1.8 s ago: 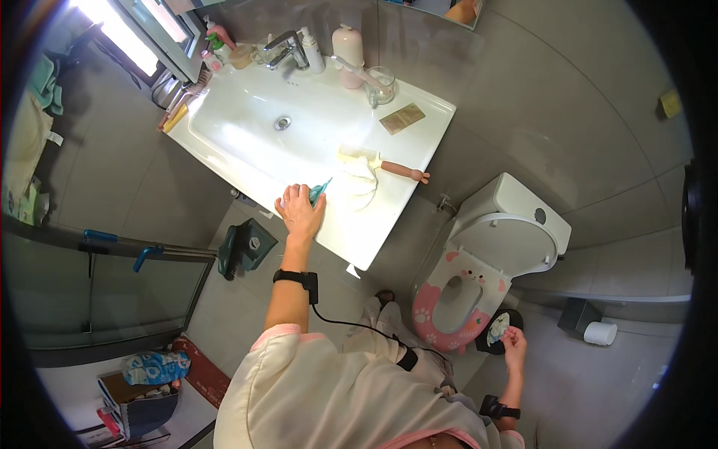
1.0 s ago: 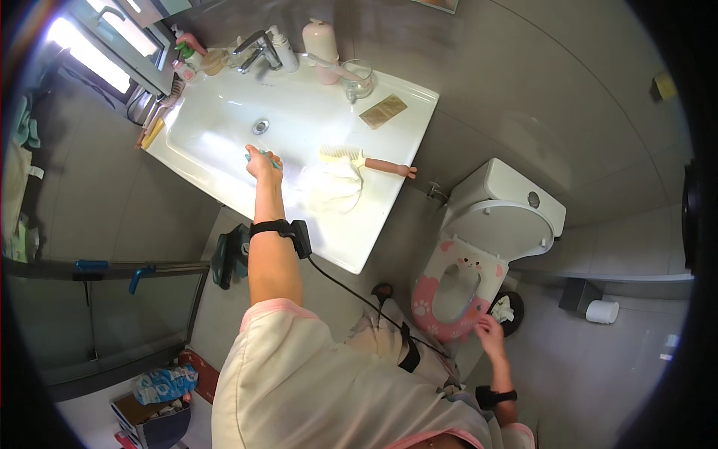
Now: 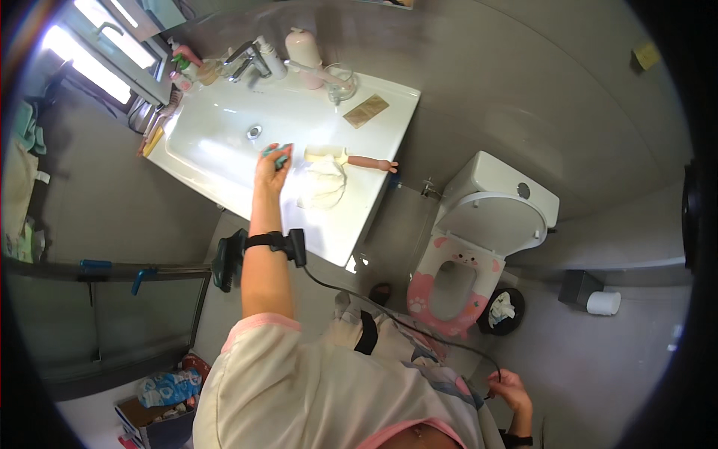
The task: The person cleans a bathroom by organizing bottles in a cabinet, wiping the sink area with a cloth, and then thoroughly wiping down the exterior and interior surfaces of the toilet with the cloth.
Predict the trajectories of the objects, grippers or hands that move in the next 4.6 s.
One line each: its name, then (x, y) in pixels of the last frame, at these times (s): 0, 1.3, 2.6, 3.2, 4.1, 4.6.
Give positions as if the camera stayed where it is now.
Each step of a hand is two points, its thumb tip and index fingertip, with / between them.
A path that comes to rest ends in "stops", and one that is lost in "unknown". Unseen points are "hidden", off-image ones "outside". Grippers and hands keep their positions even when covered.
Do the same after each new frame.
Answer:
teal cleaning cloth: (277, 157) (257, 123) (575, 278) (513, 283) (557, 201) hidden
white toilet lid: (495, 222) (495, 222) (495, 222) (495, 222) (487, 256) (462, 290)
left hand: (280, 147)/(275, 142) (244, 124)/(258, 115) (581, 246)/(580, 252) (509, 276)/(508, 255) (487, 264)/(492, 253) (442, 339)/(451, 322)
right hand: (487, 383)/(488, 380) (513, 341)/(516, 329) (587, 288)/(579, 276) (531, 285)/(538, 270) (544, 213)/(548, 207) (483, 181)/(492, 164)

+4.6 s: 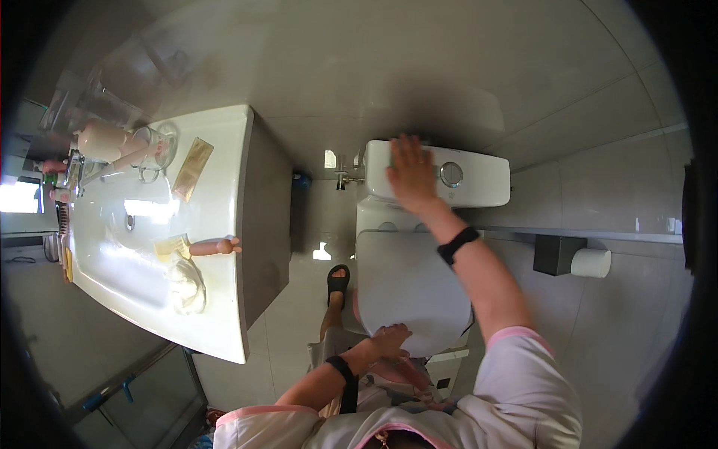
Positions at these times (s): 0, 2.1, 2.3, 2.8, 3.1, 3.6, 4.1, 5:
left hand: (403, 357)/(409, 333) (373, 148)/(352, 135) (373, 146)/(350, 135) (369, 145)/(347, 136) (368, 143)/(345, 135) (377, 143)/(355, 134) stops
right hand: (390, 169)/(396, 142) (474, 206)/(473, 197) (450, 197)/(445, 185) (432, 202)/(443, 197) (408, 210)/(420, 207) (368, 227)/(381, 220) (364, 227)/(375, 221) (404, 230)/(405, 220)

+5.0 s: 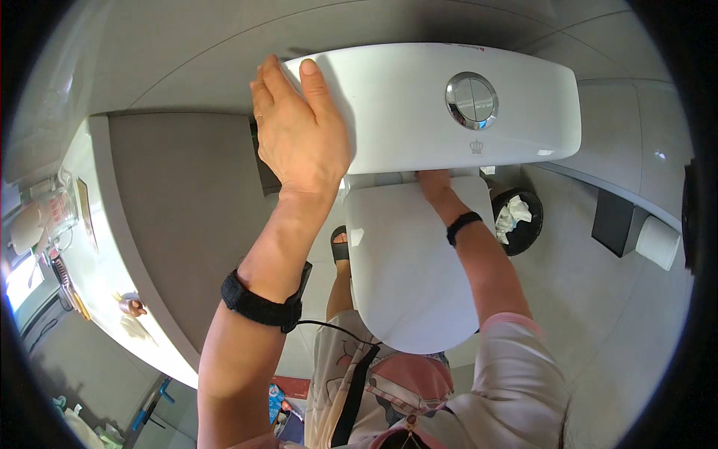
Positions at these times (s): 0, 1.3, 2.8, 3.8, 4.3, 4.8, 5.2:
teal cleaning cloth: hidden (438, 175) (451, 191) (354, 253) (430, 186) (455, 282) (462, 237)
left hand: (310, 65)/(271, 65) (304, 63)/(269, 64) (288, 56)/(264, 54) (275, 48)/(251, 50) (257, 48)/(240, 54) (254, 42)/(228, 44) (262, 52)/(238, 49)
right hand: (418, 169)/(418, 155) (438, 187)/(442, 171) (430, 214)/(447, 195) (367, 271)/(355, 254) (440, 216)/(440, 194) (429, 279)/(450, 282) (437, 239)/(459, 245)

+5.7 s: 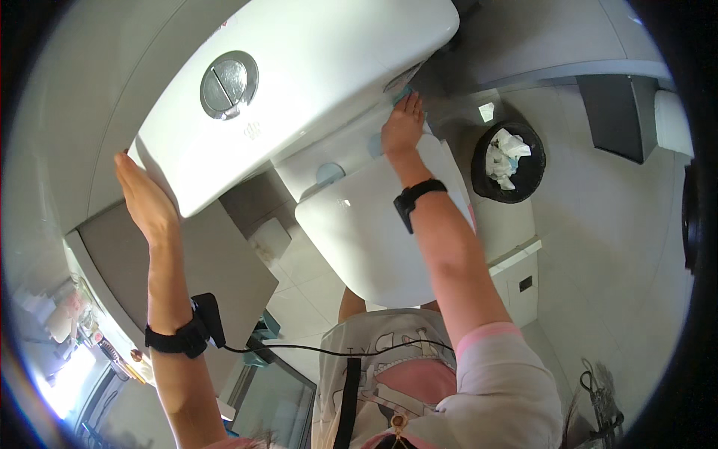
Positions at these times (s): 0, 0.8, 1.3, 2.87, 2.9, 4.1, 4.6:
teal cleaning cloth: (402, 97) (387, 21) (399, 1) (171, 163) (174, 158) (336, 154) (325, 176)
left hand: (120, 159)/(127, 151) (121, 173)/(127, 162) (123, 176)/(130, 167) (176, 150)/(135, 155) (176, 145)/(139, 151) (327, 164)/(321, 160) (315, 172)/(318, 168)
right hand: (397, 113)/(403, 97) (411, 25)/(380, 20) (443, 10)/outside (171, 87)/(167, 49) (201, 42)/(197, 2) outside (246, 45)/outside

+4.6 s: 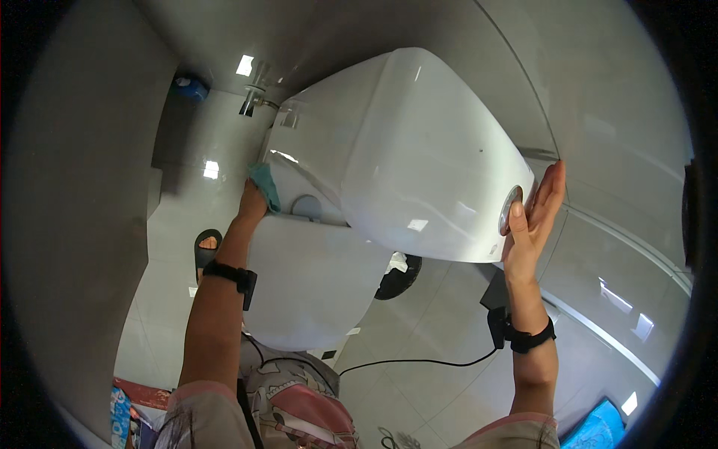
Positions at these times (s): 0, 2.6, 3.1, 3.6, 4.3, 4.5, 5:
teal cleaning cloth: (265, 185) (282, 125) (276, 154) (269, 183) (265, 190) (283, 183) (282, 180)
left hand: (264, 176)/(260, 170) (293, 134)/(295, 118) (288, 156)/(275, 130) (281, 192)/(270, 166) (269, 185)/(264, 175) (274, 176)/(253, 158) (276, 180)/(260, 162)

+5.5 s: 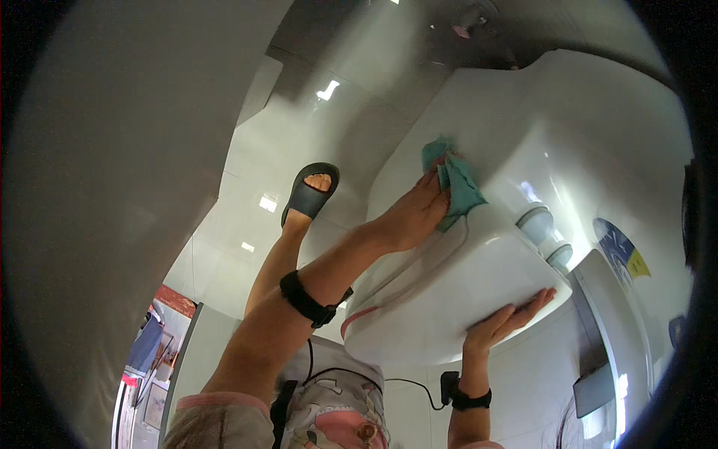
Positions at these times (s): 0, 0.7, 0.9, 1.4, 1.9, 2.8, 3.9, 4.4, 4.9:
teal cleaning cloth: (457, 184) (456, 188) (453, 189) (441, 179) (510, 83) (407, 202) (469, 258) (467, 272) (449, 296)
left hand: (441, 200)/(451, 169) (446, 193)/(449, 157) (443, 193)/(445, 157) (444, 211)/(450, 151) (489, 119)/(498, 80) (417, 222)/(418, 197) (452, 294)/(485, 263) (399, 296)/(377, 247) unknown

